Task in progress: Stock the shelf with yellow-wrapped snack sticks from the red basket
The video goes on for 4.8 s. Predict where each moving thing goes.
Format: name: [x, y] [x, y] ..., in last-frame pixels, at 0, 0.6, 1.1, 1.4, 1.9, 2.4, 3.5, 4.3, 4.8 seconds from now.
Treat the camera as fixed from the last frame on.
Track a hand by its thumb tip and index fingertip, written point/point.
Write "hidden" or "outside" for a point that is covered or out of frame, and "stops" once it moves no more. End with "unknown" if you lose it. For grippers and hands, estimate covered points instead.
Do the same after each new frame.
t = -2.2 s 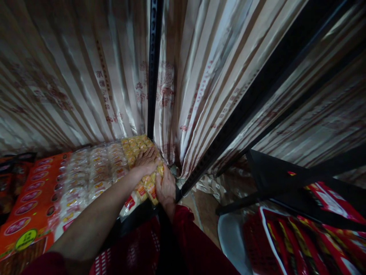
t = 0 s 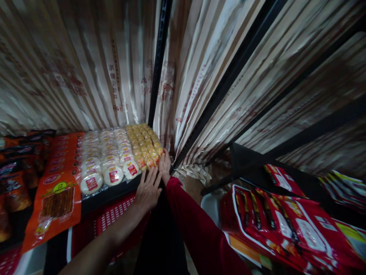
left hand: [162, 189]/[162, 174] [158, 189]/[161, 174] [153, 177]/[157, 169] [157, 148]/[157, 142] [161, 143]/[160, 142] [159, 141]/[158, 142] [144, 204]/[148, 191] [155, 183]/[153, 176] [157, 181]/[156, 173]
right hand: [164, 154]/[164, 149] [165, 154]/[164, 149] [160, 155]/[163, 148] [159, 155]/[163, 148] [158, 155]/[162, 147] [158, 155]/[162, 148] [159, 161]/[164, 153] [155, 178]/[155, 169] [159, 177]/[161, 167]

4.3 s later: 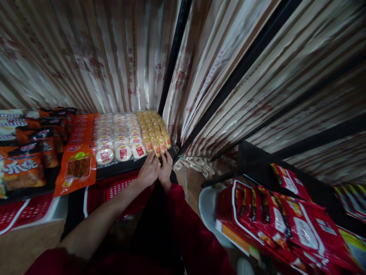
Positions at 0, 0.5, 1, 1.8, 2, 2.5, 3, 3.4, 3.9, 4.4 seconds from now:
left hand: [159, 163]/[159, 158] [161, 162]/[161, 156] [156, 161]/[160, 155] [151, 164]/[158, 155] [151, 163]/[157, 153] [151, 161]/[155, 150] [152, 160]/[156, 151] [151, 160]/[155, 152] [148, 152]/[152, 145] [148, 150]/[152, 145]
right hand: [160, 160]/[160, 153] [164, 159]/[167, 152] [162, 159]/[163, 152] [164, 152]/[170, 144] [163, 146]/[171, 138] stops

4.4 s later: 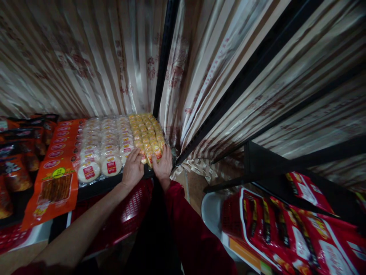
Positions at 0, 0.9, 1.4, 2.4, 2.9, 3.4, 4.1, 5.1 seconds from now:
left hand: [140, 162]/[145, 155] [143, 184]/[151, 175] [141, 203]/[149, 195] unknown
right hand: [155, 155]/[165, 145] [159, 155]/[166, 146] [151, 177]/[151, 167] [154, 177]/[153, 168] [158, 174]/[157, 165] [158, 162]/[166, 151] [149, 153]/[163, 142] [150, 152]/[162, 143]

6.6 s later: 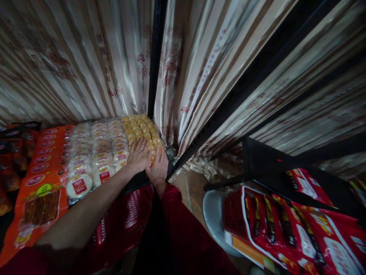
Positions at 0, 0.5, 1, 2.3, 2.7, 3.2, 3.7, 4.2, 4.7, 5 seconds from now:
rows of yellow-wrapped snack sticks: [143, 138] [143, 138] [144, 138] [141, 146] [135, 151] [135, 151] [135, 151] [138, 148] stops
left hand: [152, 152]/[149, 142] [156, 148]/[155, 141] [147, 145]/[142, 138] [107, 225]/[119, 205] [105, 225]/[116, 205] [101, 216]/[111, 198] [131, 202]/[139, 190] [141, 192]/[148, 180] [142, 189]/[149, 176] [140, 185]/[147, 171]
right hand: [150, 162]/[158, 148] [146, 162]/[157, 149] [147, 160]/[158, 148] [149, 162]/[160, 148] [121, 192]/[123, 175] [130, 188]/[131, 172] [148, 186]/[147, 175] [150, 182]/[148, 171] [150, 183]/[149, 173] [153, 181]/[151, 171]

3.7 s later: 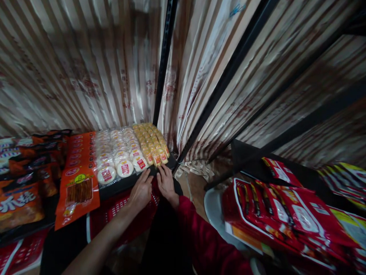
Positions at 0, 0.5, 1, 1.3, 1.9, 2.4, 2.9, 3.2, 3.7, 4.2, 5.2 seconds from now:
left hand: [149, 183]/[153, 176] [155, 177]/[159, 169] [155, 175]/[159, 167] [154, 172]/[158, 163] [153, 169]/[156, 161] [153, 170]/[156, 160] [153, 172]/[157, 161] [154, 171]/[157, 160] [160, 171]/[165, 161] [166, 169]/[171, 159] [168, 168]/[171, 161]
right hand: [160, 173]/[158, 166] [161, 171]/[159, 163] [161, 171]/[159, 164] [163, 169]/[161, 163] [159, 158]/[165, 149] [159, 158]/[164, 151] [162, 158]/[166, 150] [168, 147]/[169, 142] [167, 143]/[165, 141] [167, 134]/[164, 137] [162, 128]/[160, 132]

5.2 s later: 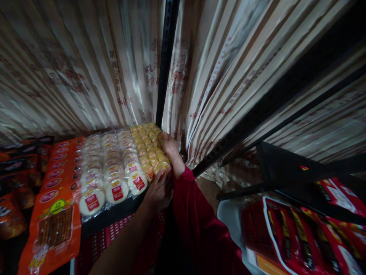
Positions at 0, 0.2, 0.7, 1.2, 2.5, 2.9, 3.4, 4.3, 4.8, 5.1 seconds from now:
right hand: [165, 132]/[163, 136] [165, 132]/[162, 135] [163, 131]/[160, 134] [161, 127]/[159, 131] [159, 126]/[157, 128] [166, 130]/[163, 130] [172, 149]/[170, 144] [167, 141]/[168, 137] [167, 142]/[166, 139] [170, 142]/[168, 139]

